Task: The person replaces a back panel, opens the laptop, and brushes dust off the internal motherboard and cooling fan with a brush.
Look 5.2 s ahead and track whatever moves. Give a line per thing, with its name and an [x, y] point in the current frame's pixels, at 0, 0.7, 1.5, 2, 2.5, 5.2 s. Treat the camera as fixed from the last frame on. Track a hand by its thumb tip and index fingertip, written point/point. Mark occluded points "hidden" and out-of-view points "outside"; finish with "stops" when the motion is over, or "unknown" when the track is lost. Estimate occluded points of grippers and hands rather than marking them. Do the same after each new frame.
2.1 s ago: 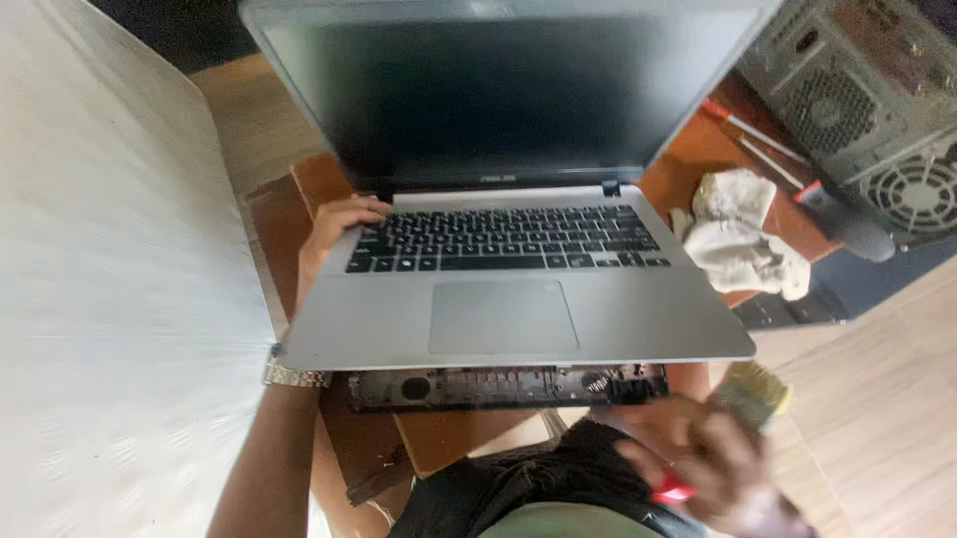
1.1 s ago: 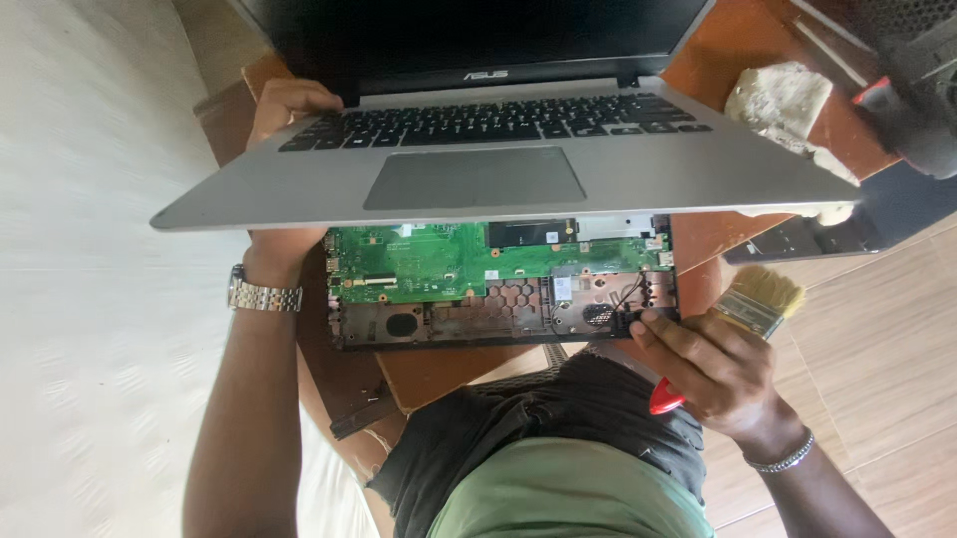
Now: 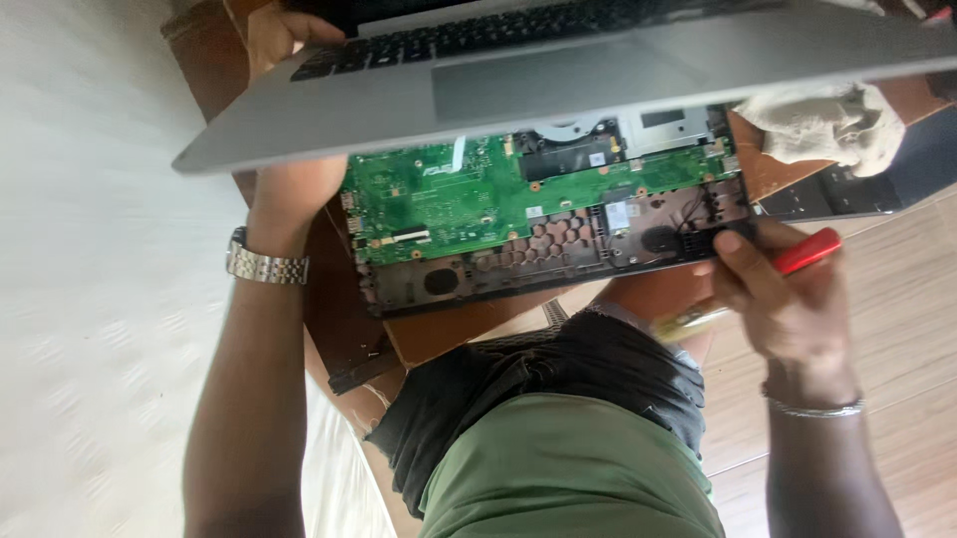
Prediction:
silver laptop keyboard panel: [523, 67] [550, 26] [533, 64] [547, 43] [566, 39] outside
wooden brush with red-tipped handle: [740, 291] [906, 73] [941, 55] [941, 55] [941, 55] [791, 49]
open ASUS laptop with exposed motherboard: [531, 172] [539, 113] [532, 107] stops
left hand: [318, 69]/[327, 43] [317, 72]/outside [337, 46]/outside [350, 38]/outside [341, 21]/outside outside
right hand: [723, 238]/[743, 278] [753, 88]/[809, 99] [677, 202]/[651, 212] [709, 206]/[661, 183] [615, 184]/[576, 188] outside

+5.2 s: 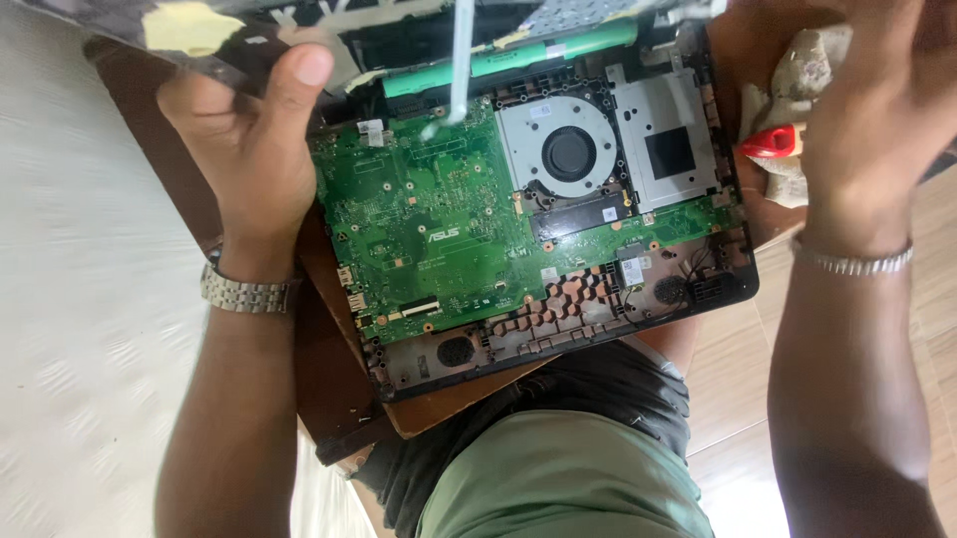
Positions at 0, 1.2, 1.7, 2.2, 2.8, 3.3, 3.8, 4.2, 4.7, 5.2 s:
silver laptop keyboard panel: [434, 18] outside outside outside outside [442, 37] [423, 24] [437, 35] [463, 31] [490, 22]
wooden brush with red-tipped handle: [792, 139] [792, 211] [503, 351] [454, 347] [721, 305] [745, 364] [775, 331] [758, 299] [704, 270] [567, 363]
left hand: [315, 43]/[319, 47] [314, 66]/[317, 84] [335, 70]/[339, 75] [333, 68]/[329, 45] [358, 70]/[329, 142] [294, 98]/[279, 98] [267, 100]/[268, 73] [290, 92]/[256, 63] [330, 85]/[315, 87] [349, 77]/[330, 76]
right hand: outside [735, 237]/[847, 172] [621, 259]/[495, 262] [441, 325]/[414, 316] [675, 337]/[627, 297] [689, 340]/[700, 298] [737, 299]/[724, 274] [701, 298]/[709, 266] [668, 296]/[626, 304] [598, 329]/[524, 298]

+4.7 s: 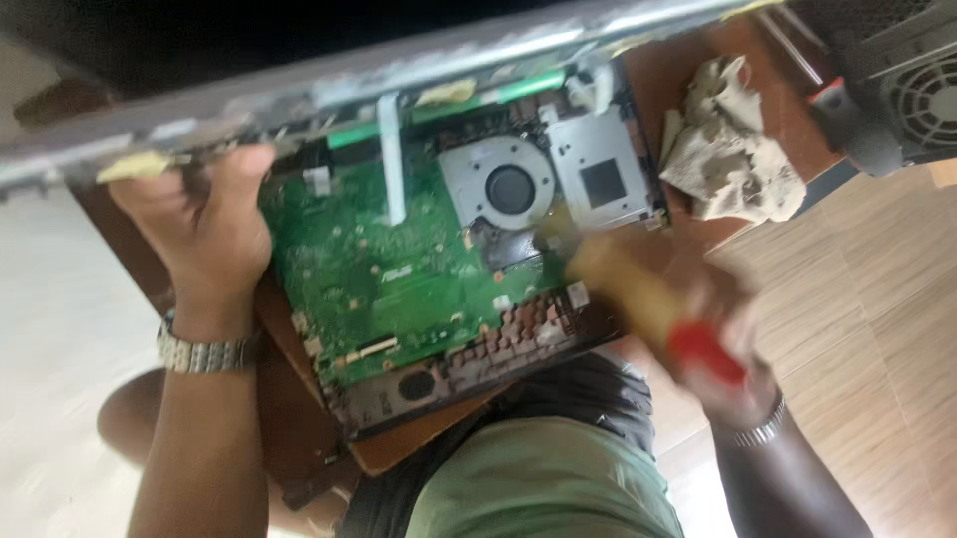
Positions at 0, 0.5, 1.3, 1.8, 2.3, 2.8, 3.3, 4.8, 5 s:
silver laptop keyboard panel: [389, 90] [410, 85] [476, 108] [469, 104] [484, 91] [494, 93] [462, 73] [449, 117] [421, 96]
wooden brush with red-tipped handle: [636, 291] [500, 399] [353, 319] [405, 216] [379, 203] [565, 144] [617, 128] [766, 109] [765, 105]
left hand: [263, 145]/[247, 149] [279, 140]/[259, 140] [294, 160]/[286, 151] [282, 152]/[285, 147] [286, 148]/[291, 163] [306, 159]/[285, 141] [293, 159]/[266, 147] [228, 187]/[232, 169] [207, 181]/[169, 165]
right hand: [605, 319]/[568, 328] [528, 362]/[461, 337] [335, 346]/[295, 337] [432, 220]/[381, 204] [393, 184]/[402, 195] [534, 159]/[508, 165] [591, 153]/[568, 150] [724, 140]/[750, 68] [727, 146]/[747, 69]

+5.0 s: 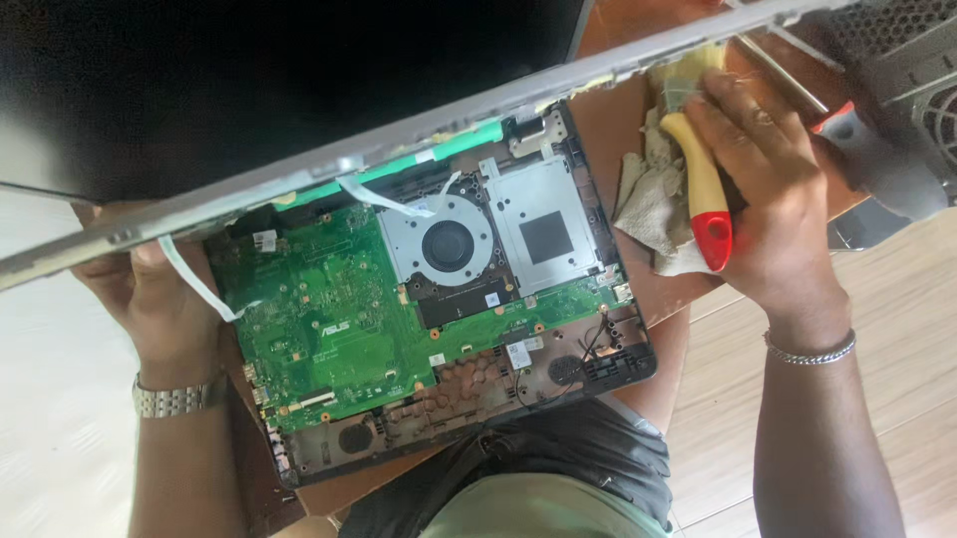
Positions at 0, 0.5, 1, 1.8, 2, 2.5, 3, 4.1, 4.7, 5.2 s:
silver laptop keyboard panel: [374, 146] [381, 129] [358, 248] [407, 338] [410, 361] [410, 373] [415, 366] [405, 365] [406, 381] [414, 394]
left hand: [155, 245]/[134, 229] [181, 225]/[108, 195] [212, 248]/[203, 232] [265, 407]/[235, 383] [281, 408]/[223, 373] [368, 421]/[287, 382] [522, 426]/[487, 360] [509, 424]/[484, 358] [443, 459]/[405, 377] [206, 488]/[180, 445]
right hand: [671, 191]/[693, 103] [727, 148]/[728, 64] [698, 172]/[669, 158] [624, 325]/[634, 268] [592, 342]/[615, 276] [573, 343]/[587, 319] [525, 387]/[502, 362] [514, 371]/[474, 317] [603, 413]/[617, 397] [605, 434]/[601, 449]

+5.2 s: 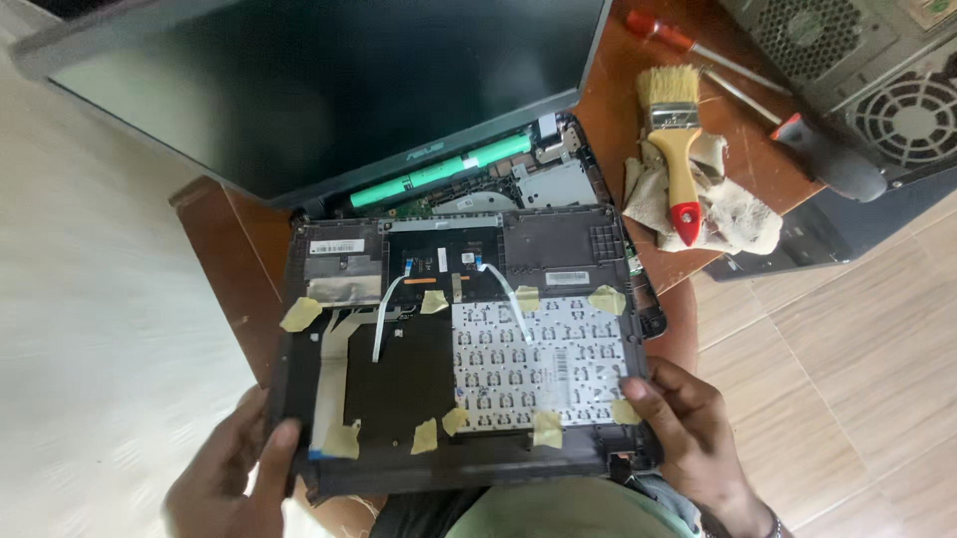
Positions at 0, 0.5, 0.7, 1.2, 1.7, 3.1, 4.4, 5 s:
silver laptop keyboard panel: [464, 351] [352, 311] [317, 293] [340, 384] [542, 344] [503, 334] [493, 334] [488, 334]
right hand: [629, 385]/[626, 402] [581, 425]/[557, 398] [563, 505]/[548, 501] [628, 437]/[563, 395] [618, 400]/[598, 370] [557, 420]/[562, 423] [533, 243]/[536, 224] [529, 234]/[530, 196]

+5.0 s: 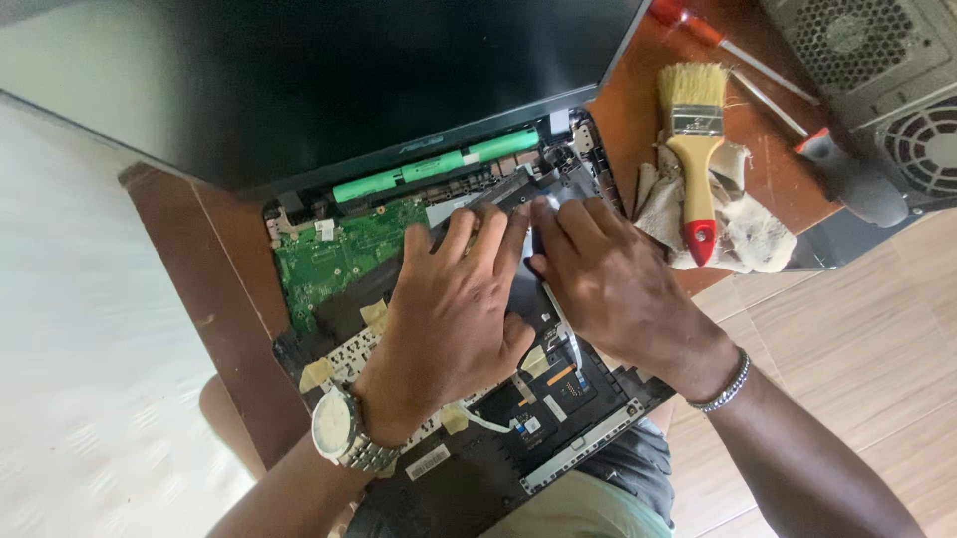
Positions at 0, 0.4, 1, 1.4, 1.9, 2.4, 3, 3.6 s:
silver laptop keyboard panel: [478, 359] [475, 356] [481, 360] [488, 362] [480, 358] [451, 358] [440, 364] [435, 347]
left hand: [517, 305]/[520, 205] [523, 308]/[522, 206] [521, 308]/[526, 206] [503, 320]/[497, 240] [354, 374]/[356, 326] [352, 368]/[355, 323] [295, 389]/[280, 353] [276, 373]/[276, 355]
right hand: [530, 253]/[532, 209] [528, 247]/[533, 201] [546, 263]/[547, 230] [547, 269]/[543, 220] [452, 346]/[428, 318] [402, 367]/[381, 332] [401, 370]/[383, 338] [345, 408]/[326, 351]

